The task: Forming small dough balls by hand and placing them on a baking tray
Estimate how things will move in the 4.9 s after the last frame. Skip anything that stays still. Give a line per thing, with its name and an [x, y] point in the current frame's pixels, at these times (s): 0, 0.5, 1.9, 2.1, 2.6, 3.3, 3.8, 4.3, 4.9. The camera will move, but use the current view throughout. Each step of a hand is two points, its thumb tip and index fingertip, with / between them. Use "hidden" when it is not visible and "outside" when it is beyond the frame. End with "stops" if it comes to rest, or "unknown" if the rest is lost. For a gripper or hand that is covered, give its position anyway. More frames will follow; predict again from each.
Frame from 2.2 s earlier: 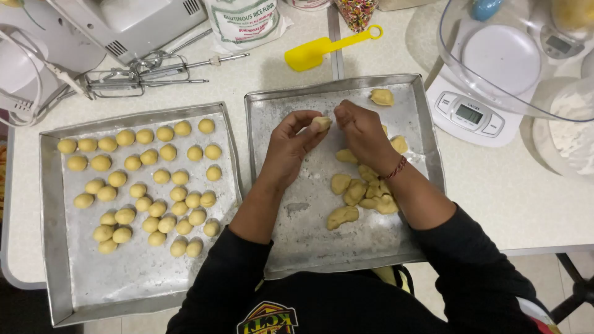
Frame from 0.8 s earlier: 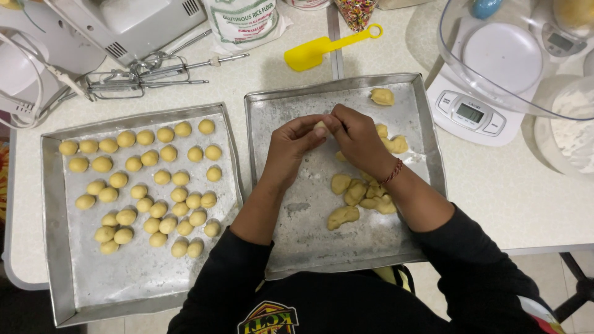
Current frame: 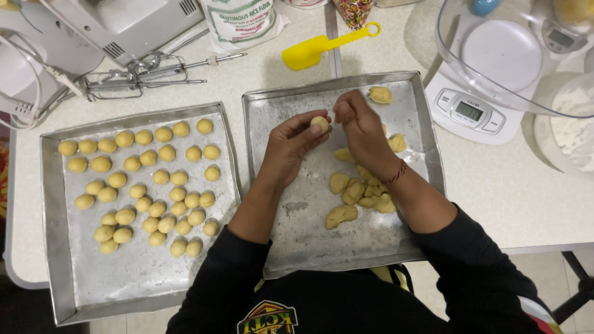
small yellow dough ball: [319, 124] [314, 121] [315, 124] [314, 123] [314, 123] [310, 130] [306, 124] stops
left hand: [322, 126]/[323, 111] [314, 119]/[319, 109] [315, 125]/[315, 114] [315, 123]/[321, 115] [318, 124]/[319, 113] [316, 130]/[302, 113] [311, 123]/[306, 112] [313, 122]/[316, 114] [301, 119]/[315, 108]
right hand: [344, 99]/[336, 110] [316, 127]/[317, 111] [321, 123]/[323, 119] [322, 119]/[319, 119] [318, 121]/[323, 116] [322, 129]/[323, 128] [358, 109]/[361, 105] [364, 121]/[362, 110] [314, 132]/[312, 121]

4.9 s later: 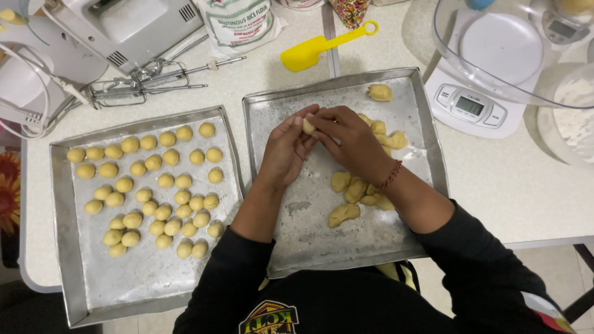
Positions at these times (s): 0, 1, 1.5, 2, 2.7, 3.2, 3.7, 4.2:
left hand: [300, 119]/[313, 108] [309, 117]/[325, 134] [307, 112]/[322, 127] [301, 111]/[325, 122] [293, 117]/[321, 121] [305, 114]/[327, 118] [300, 115]/[327, 124] [301, 115]/[328, 126]
right hand: [313, 132]/[309, 121] [314, 128]/[311, 126] [303, 142]/[303, 115] [303, 144]/[303, 121] [306, 135]/[305, 118] [309, 129]/[309, 119] [305, 135]/[308, 112] [306, 139]/[310, 124]

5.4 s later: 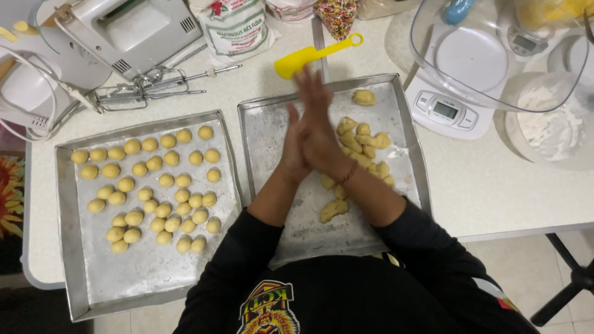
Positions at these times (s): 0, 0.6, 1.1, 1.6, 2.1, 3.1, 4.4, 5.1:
left hand: [285, 105]/[322, 89] [269, 172]/[260, 110] [264, 107]/[316, 87] [259, 171]/[252, 106] [253, 155]/[261, 98] [271, 121]/[317, 92] [239, 105]/[289, 75] [259, 92]/[323, 88]
right hand: [301, 125]/[291, 82] [282, 142]/[286, 84] [264, 181]/[255, 118] [268, 119]/[287, 67] [274, 144]/[275, 87] [272, 139]/[271, 74] [257, 148]/[246, 91] [280, 127]/[277, 78]

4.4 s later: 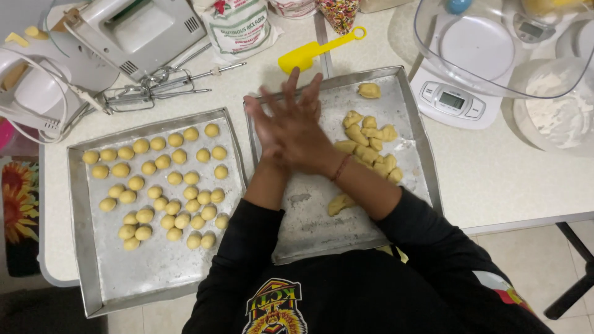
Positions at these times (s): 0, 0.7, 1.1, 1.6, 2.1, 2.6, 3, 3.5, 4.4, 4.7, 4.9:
small yellow dough ball: hidden hidden hidden hidden hidden [308, 128] [301, 116] [307, 106] [184, 133] [129, 213] [130, 217]
left hand: [243, 101]/[291, 70] [262, 87]/[326, 81] [249, 97]/[307, 72] [247, 98]/[305, 69] [261, 98]/[311, 75] [306, 103]/[307, 115] [280, 95]/[303, 102] [306, 110]/[307, 95] [176, 138]/[181, 136] [135, 217]/[125, 210] [129, 222]/[115, 206]
right hand: [261, 142]/[250, 85] [284, 121]/[279, 72] [281, 127]/[278, 78] [256, 179]/[240, 132] [265, 156]/[249, 108] [298, 105]/[301, 56] [377, 93]/[370, 75] [367, 102]/[361, 83] [355, 113]/[370, 103] [357, 104]/[373, 98] [356, 104]/[372, 98]

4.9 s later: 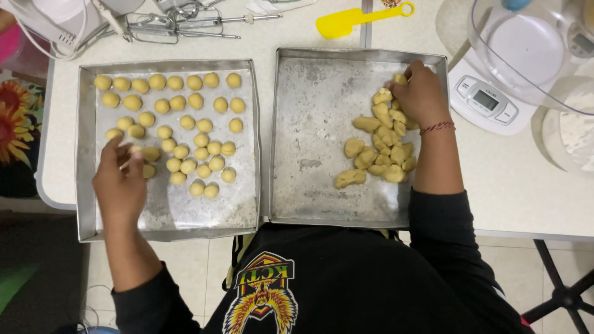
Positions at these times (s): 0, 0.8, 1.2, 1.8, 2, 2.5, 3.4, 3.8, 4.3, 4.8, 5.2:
small yellow dough ball: [135, 150] [150, 133] stops
irregular yellow dough piece: [400, 80] [400, 81] [400, 81] [406, 74] [389, 76] [351, 106] [349, 109] [354, 114] [427, 89] [508, 61] [508, 61]
left hand: [136, 155]/[123, 136] [245, 143]/[232, 108] [208, 96]/[182, 65] [273, 160]/[268, 131] [332, 106]/[328, 79] [347, 103]/[346, 102] [349, 107]/[346, 108] [349, 118]/[348, 118] [333, 105]/[328, 112] [338, 109]/[331, 114] [335, 110]/[347, 113]
right hand: [387, 84]/[405, 81] [387, 84]/[406, 83] [388, 84]/[406, 82] [397, 83]/[408, 72] [378, 90]/[392, 67] [345, 113]/[343, 93] [349, 115]/[352, 104] [353, 114]/[349, 114] [449, 70]/[436, 65] [540, 53]/[543, 38] [545, 49]/[547, 49]

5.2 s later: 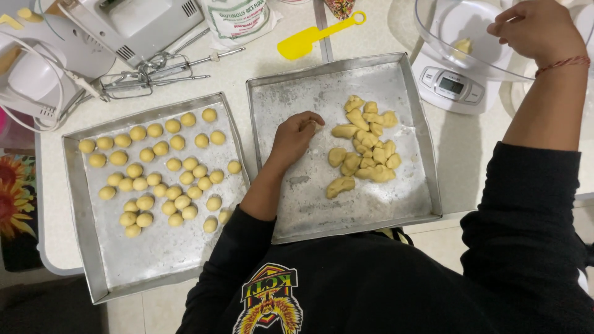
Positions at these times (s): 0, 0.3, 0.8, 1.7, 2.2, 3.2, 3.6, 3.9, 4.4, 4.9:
irregular yellow dough piece: [461, 48] [461, 48] [448, 21] [313, 107] [312, 113] [308, 111] [311, 126] [311, 122] [308, 111] [304, 120]
left hand: [310, 125]/[323, 126] [304, 121]/[316, 127] [311, 119]/[322, 119] [307, 107]/[312, 96] [307, 105]/[315, 102] [294, 105]/[312, 113] [307, 109]/[317, 121] [315, 119]/[323, 119] [299, 104]/[320, 113] [300, 108]/[311, 123]
right hand: [491, 29]/[494, 29] [472, 37]/[479, 37] [437, 32]/[446, 17] [308, 112]/[312, 108] [306, 120]/[322, 92] [309, 116]/[311, 100] [304, 127]/[312, 119] [307, 132]/[311, 117] [305, 122]/[316, 96] [309, 119]/[309, 121]

